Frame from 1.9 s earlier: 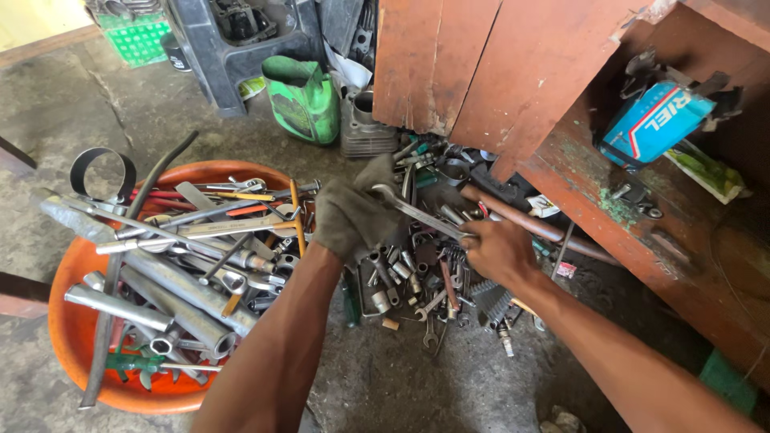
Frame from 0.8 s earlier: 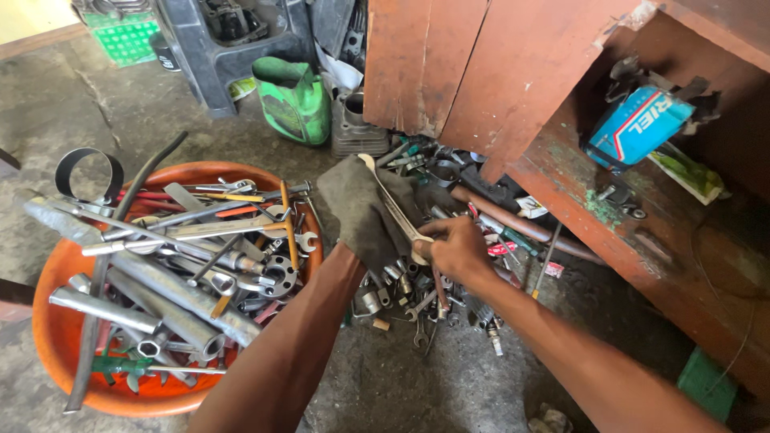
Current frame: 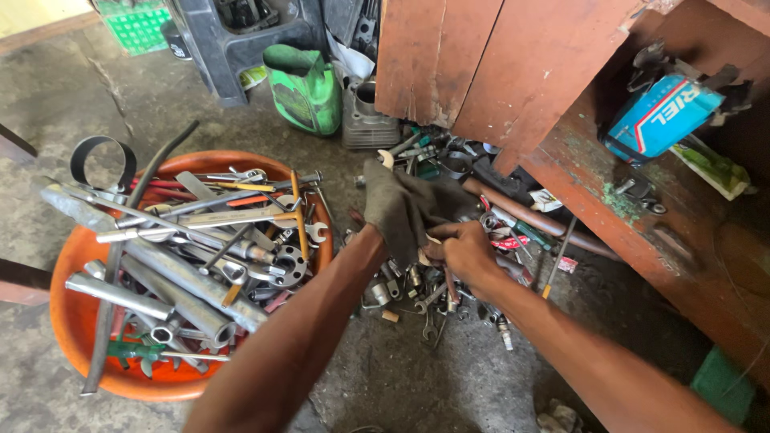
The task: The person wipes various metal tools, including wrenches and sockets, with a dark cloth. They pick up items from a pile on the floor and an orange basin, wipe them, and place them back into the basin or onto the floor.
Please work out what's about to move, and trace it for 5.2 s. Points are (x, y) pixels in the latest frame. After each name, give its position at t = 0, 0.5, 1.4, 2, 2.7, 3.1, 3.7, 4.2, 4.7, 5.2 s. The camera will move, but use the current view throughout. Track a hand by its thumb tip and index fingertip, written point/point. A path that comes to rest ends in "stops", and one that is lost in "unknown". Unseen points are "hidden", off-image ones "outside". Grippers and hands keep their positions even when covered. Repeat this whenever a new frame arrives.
dark gray cloth: (399, 207) (369, 204) (392, 217) (405, 222) (417, 242) (412, 234) (409, 239) (437, 231) (429, 233) (417, 233)
large open-end wrench: (408, 204) (410, 215) (412, 210) (422, 194) (422, 200) (434, 187) (435, 197) (483, 187) (491, 168) (493, 164)
left hand: (383, 163)/(415, 196) (398, 182)/(396, 190) (414, 227)/(410, 213) (424, 210)/(420, 208) (444, 243)/(445, 235) (429, 230)/(427, 222) (432, 225)/(432, 228) (471, 202)/(472, 206) (461, 203)/(461, 206) (442, 189)/(450, 197)
right hand: (429, 249)/(422, 241) (436, 249)/(430, 249) (429, 245)/(428, 257) (445, 228)/(433, 220) (440, 235)/(432, 231) (435, 220)/(424, 233) (484, 178)/(480, 179) (479, 155)/(475, 155) (483, 150)/(473, 157) (504, 143)/(493, 143)

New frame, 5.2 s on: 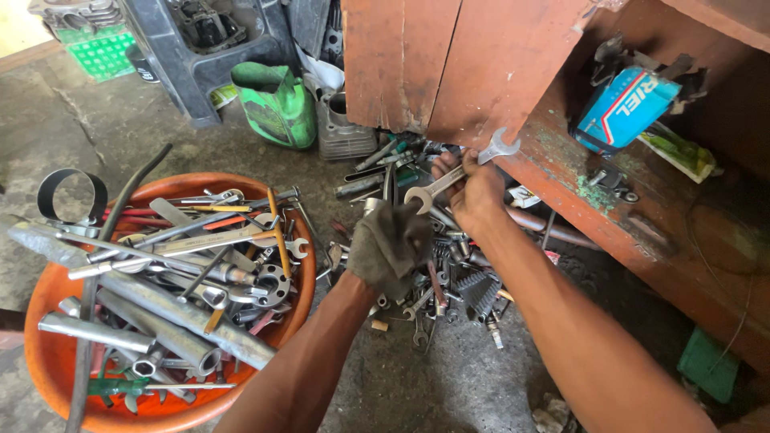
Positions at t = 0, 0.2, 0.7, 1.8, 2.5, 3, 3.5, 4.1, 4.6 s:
dark gray cloth: (389, 247) (391, 248) (388, 272) (265, 230) outside (104, 305) (347, 236) (373, 239) (378, 247)
large open-end wrench: (458, 173) (447, 177) (451, 220) (326, 210) (131, 268) (130, 292) (128, 316) stops
left hand: (411, 201)/(419, 209) (416, 207)/(430, 209) (423, 254)/(431, 255) (278, 208)/(280, 203) outside/(1, 324) (130, 272)/(144, 288) (372, 217)/(385, 219) (410, 218)/(414, 217) (416, 240)/(415, 245)
right hand: (472, 150)/(461, 151) (459, 154)/(450, 155) (481, 149)/(462, 172) (348, 184)/(381, 201) (154, 248)/(184, 244) (237, 243)/(241, 231) (441, 240)/(430, 239) (477, 271)/(480, 253) (469, 270)/(480, 262)

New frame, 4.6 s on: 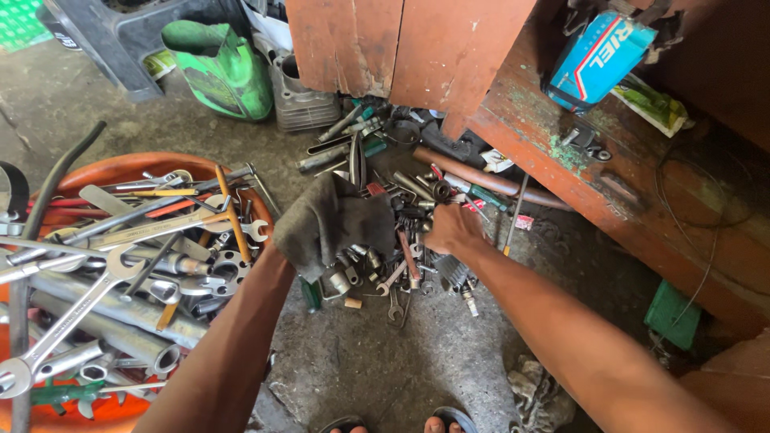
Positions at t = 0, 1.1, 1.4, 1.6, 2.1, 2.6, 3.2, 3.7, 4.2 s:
dark gray cloth: (331, 224) (350, 232) (346, 224) (341, 218) (333, 215) (312, 205) (313, 204) (326, 199) (311, 194)
small metal socket: hidden (414, 193) (377, 201) (368, 188) (373, 183) (378, 191) (376, 194) (384, 196) (359, 206)
left hand: (371, 213)/(371, 219) (378, 229)/(392, 218) (364, 183)/(371, 197) (357, 185)/(363, 183) (360, 183)/(367, 198) (351, 193)/(350, 169) (351, 184)/(355, 177) (350, 189)/(353, 183) (335, 169)/(344, 168)
right hand: (434, 238)/(445, 230) (414, 197)/(419, 202) (381, 204)/(384, 201) (372, 208)/(376, 186) (366, 192)/(376, 174) (374, 198)/(379, 183) (375, 199)/(380, 189) (383, 184)/(386, 205) (355, 192)/(377, 222)

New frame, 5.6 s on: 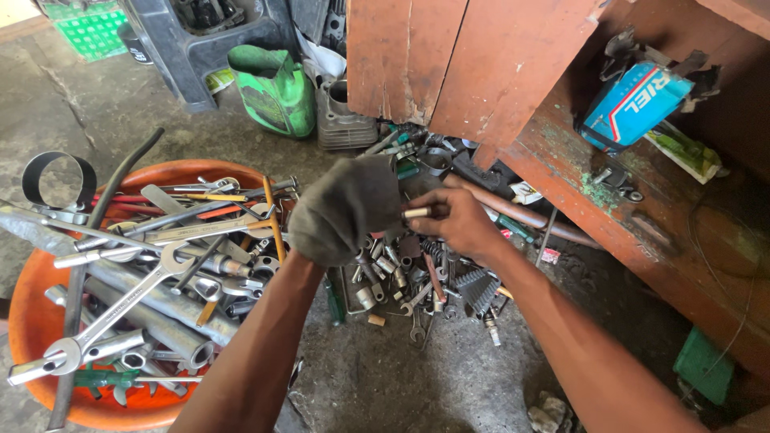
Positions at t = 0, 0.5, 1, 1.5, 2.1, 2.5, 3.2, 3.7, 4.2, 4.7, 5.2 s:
dark gray cloth: (346, 210) (375, 213) (378, 209) (368, 195) (361, 202) (344, 233) (349, 231) (392, 239) (391, 241) (393, 236) (392, 235)
small metal socket: (419, 213) (433, 210) (434, 223) (576, 140) (570, 149) stops
small metal socket: hidden hidden hidden hidden hidden (465, 230) (465, 238) (422, 216) (417, 214) hidden hidden
left hand: (375, 190)/(381, 194) (388, 208)/(390, 211) (371, 176)/(388, 184) (354, 146)/(384, 153) (386, 170)/(394, 187) (381, 210)/(388, 199) (373, 215)/(377, 211) (423, 220)/(428, 213) (421, 232)/(416, 215) (428, 220)/(428, 218) (418, 207)/(429, 209)
right hand: (413, 226)/(410, 210) (425, 218)/(430, 242) (434, 225)/(444, 241) (564, 150)/(576, 139) (535, 191)/(546, 171) (470, 241)/(464, 225) (458, 253)/(464, 236) (428, 220)/(424, 201) (414, 225)/(422, 210) (415, 220)/(423, 215) (411, 216)/(418, 202)

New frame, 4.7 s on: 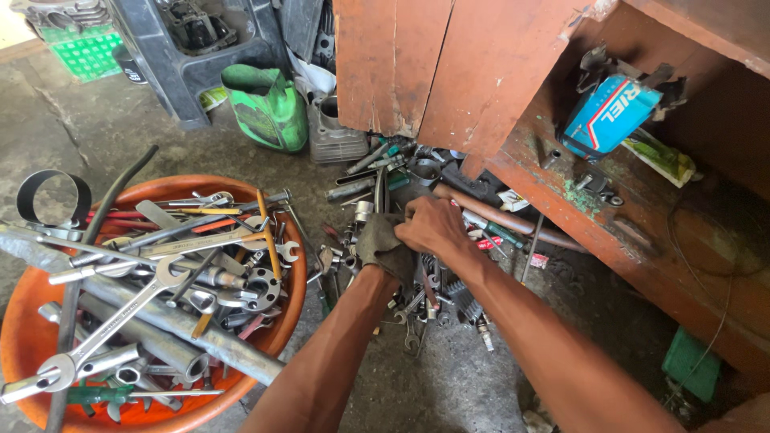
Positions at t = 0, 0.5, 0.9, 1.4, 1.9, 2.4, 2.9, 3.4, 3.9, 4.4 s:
dark gray cloth: (384, 245) (383, 245) (382, 240) (382, 236) (350, 218) (364, 223) (378, 229) (364, 228) (362, 231) (370, 230)
small metal socket: hidden hidden hidden hidden (363, 195) (397, 197) (403, 204) (408, 211) hidden hidden
left hand: (418, 228)/(418, 227) (408, 217)/(418, 218) (398, 212)/(409, 212) (416, 221)/(417, 220) (382, 226)/(378, 214) (397, 217)/(390, 214) (405, 220)/(403, 207) (385, 208)/(393, 211) (382, 203)/(387, 205) (387, 218)/(396, 214)
right hand: (405, 229)/(412, 223) (401, 225)/(407, 212) (398, 221)/(404, 216) (399, 218)/(407, 203) (427, 222)/(426, 208) (399, 208)/(403, 195) (414, 212)/(405, 202) (418, 215)/(420, 201) (397, 254)/(400, 231) (425, 212)/(428, 212)

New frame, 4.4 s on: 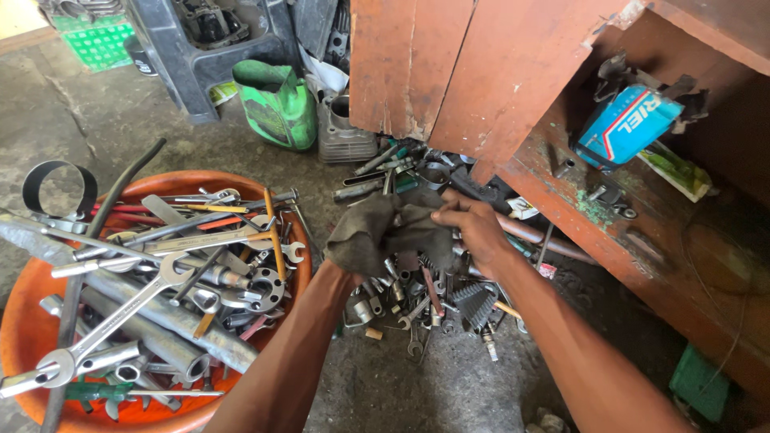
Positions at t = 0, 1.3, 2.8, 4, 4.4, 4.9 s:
dark gray cloth: (379, 235) (354, 257) (338, 243) (378, 253) (380, 245) (373, 252)
small metal socket: hidden (489, 210) (584, 174) stops
left hand: (397, 223)/(406, 220) (371, 219)/(379, 221) (337, 199)/(349, 204) (383, 208)/(410, 218) (378, 213)/(394, 219) (386, 217)/(401, 220)
right hand: (436, 218)/(438, 219) (481, 221)/(489, 206) (410, 283)/(408, 271) (413, 246)/(406, 239) (421, 238)/(418, 241) (420, 228)/(419, 226)

